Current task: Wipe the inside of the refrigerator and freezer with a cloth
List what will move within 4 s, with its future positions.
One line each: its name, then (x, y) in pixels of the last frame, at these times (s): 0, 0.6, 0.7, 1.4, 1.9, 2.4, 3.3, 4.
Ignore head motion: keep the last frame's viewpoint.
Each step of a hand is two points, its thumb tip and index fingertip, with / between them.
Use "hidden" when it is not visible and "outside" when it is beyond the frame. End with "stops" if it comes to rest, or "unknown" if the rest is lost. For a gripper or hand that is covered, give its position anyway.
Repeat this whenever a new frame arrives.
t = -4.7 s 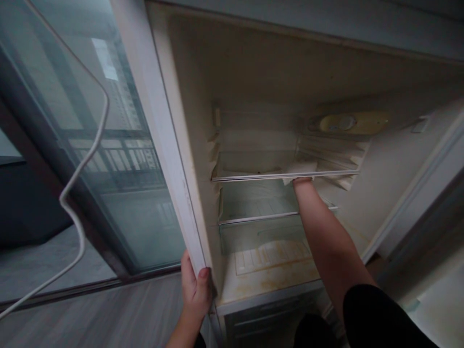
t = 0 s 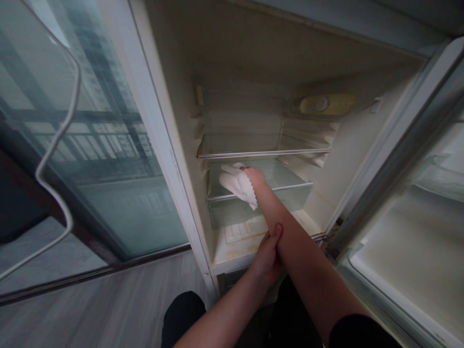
left hand: (280, 225)/(287, 226) (283, 230)/(288, 228) (284, 231)/(289, 227) (281, 232)/(288, 231) (281, 232)/(287, 231) (281, 232)/(287, 231) (283, 233)/(290, 232) (282, 252)/(287, 242)
right hand: (243, 177)/(241, 177) (267, 161)/(257, 159) (258, 158)/(253, 160) (246, 164)/(246, 167) (260, 159)/(255, 163) (258, 160)/(255, 161) (255, 161)/(253, 164) (234, 184)/(239, 181)

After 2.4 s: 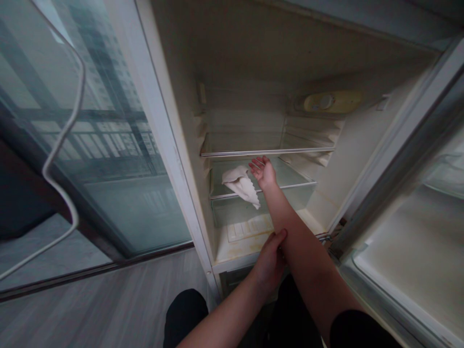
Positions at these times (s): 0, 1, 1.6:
left hand: (284, 231)/(290, 230) (286, 232)/(293, 231) (285, 252)/(290, 241)
right hand: (261, 159)/(258, 159) (258, 160)/(256, 162) (237, 183)/(241, 180)

